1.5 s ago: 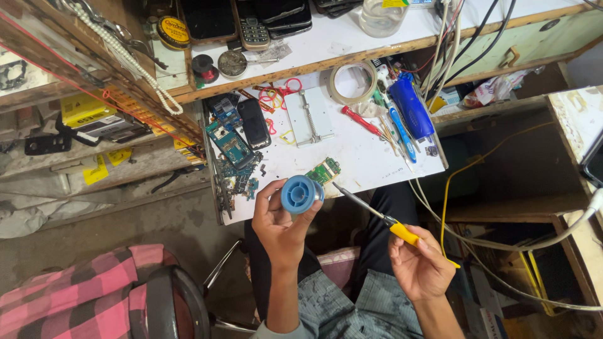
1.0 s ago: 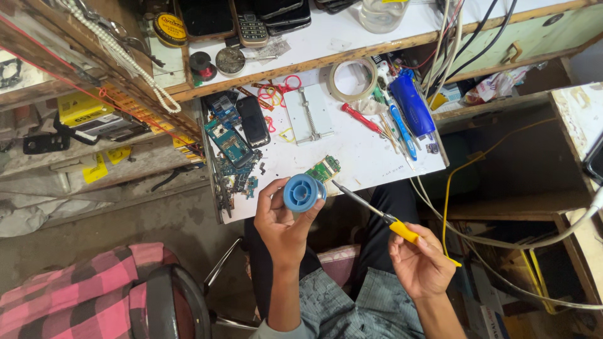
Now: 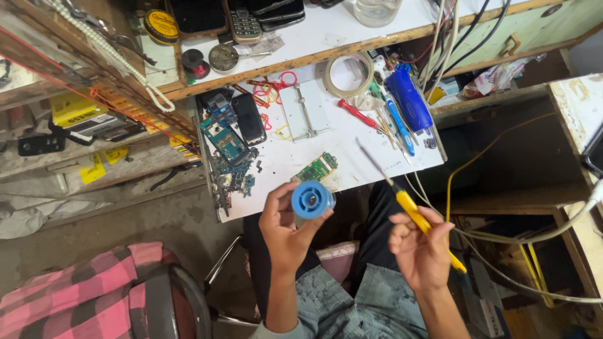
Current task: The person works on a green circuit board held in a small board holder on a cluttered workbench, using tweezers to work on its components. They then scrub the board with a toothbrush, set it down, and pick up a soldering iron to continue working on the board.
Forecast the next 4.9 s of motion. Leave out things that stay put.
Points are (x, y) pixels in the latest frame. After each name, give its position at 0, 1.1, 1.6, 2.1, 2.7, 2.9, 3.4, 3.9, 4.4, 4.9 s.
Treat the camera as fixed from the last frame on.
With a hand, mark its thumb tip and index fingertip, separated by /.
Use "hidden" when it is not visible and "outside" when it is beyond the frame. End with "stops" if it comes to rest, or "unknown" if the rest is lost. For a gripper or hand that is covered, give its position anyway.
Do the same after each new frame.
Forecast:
blue solder wire spool: (312, 200) (338, 225) (339, 225) (337, 225) (333, 228) (330, 225) (246, 127) hidden hidden hidden
yellow soldering iron: (403, 198) (370, 194) (367, 194) (364, 195) (364, 196) (368, 195) (418, 203) (424, 211) stops
left hand: (328, 211)/(300, 184) (350, 238)/(328, 204) (350, 238)/(330, 205) (347, 235)/(329, 204) (344, 237)/(329, 205) (341, 234)/(323, 203) (262, 134)/(237, 112) (240, 79)/(231, 69) (236, 108)/(228, 92) (209, 199)/(200, 201)
right hand: (443, 224)/(416, 213) (371, 224)/(368, 219) (367, 223)/(364, 220) (365, 225)/(363, 227) (365, 226)/(362, 229) (379, 221)/(368, 226) (483, 230)/(440, 202) (485, 235)/(444, 214) (478, 239)/(443, 224) (471, 232)/(438, 228)

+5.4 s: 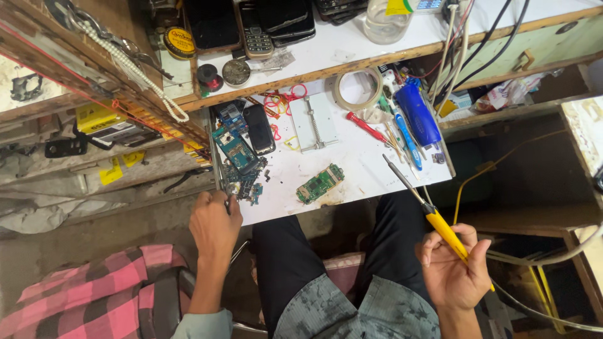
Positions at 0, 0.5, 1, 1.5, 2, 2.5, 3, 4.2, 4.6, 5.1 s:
yellow soldering iron: (435, 219) (429, 216) (432, 217) (430, 218) (429, 219) (429, 220) (425, 219) stops
thin metal file: (220, 177) (220, 175) (220, 176) (220, 172) (202, 171) (215, 169) (210, 164) (250, 204) (262, 197) (260, 195)
left hand: (233, 199)/(225, 201) (231, 194)/(225, 197) (230, 192)/(223, 194) (226, 199)/(220, 191) (224, 183)/(224, 188) (225, 179)/(209, 188) (209, 179)/(202, 172) (267, 222)/(272, 211) (278, 190)/(276, 183) (261, 205)/(260, 197)
right hand: (490, 242)/(454, 232) (484, 237)/(449, 227) (486, 236)/(451, 230) (485, 237)/(450, 230) (483, 238)/(449, 233) (484, 240)/(449, 236) (480, 239)/(446, 233) (477, 234)/(444, 225) (472, 232)/(441, 222) (470, 236)/(441, 226)

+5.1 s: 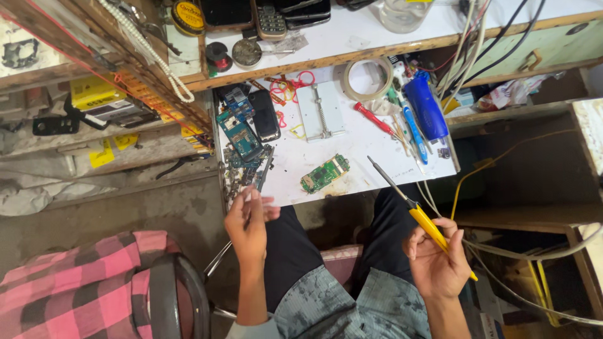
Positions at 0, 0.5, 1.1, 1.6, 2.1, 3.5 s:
yellow soldering iron: (417, 214) (411, 222) (419, 214) (435, 220) (415, 230) (422, 221)
thin metal file: (259, 184) (267, 185) (268, 184) (349, 176) (352, 177) (348, 183)
left hand: (257, 195)/(256, 187) (250, 208)/(256, 200) (254, 210)/(262, 208) (334, 197)/(340, 201) (333, 197)/(334, 209) (327, 203)/(326, 211)
right hand: (464, 232)/(436, 222) (465, 235)/(430, 229) (488, 247)/(439, 228) (507, 257)/(447, 221) (424, 242)/(426, 235) (435, 229)/(432, 224)

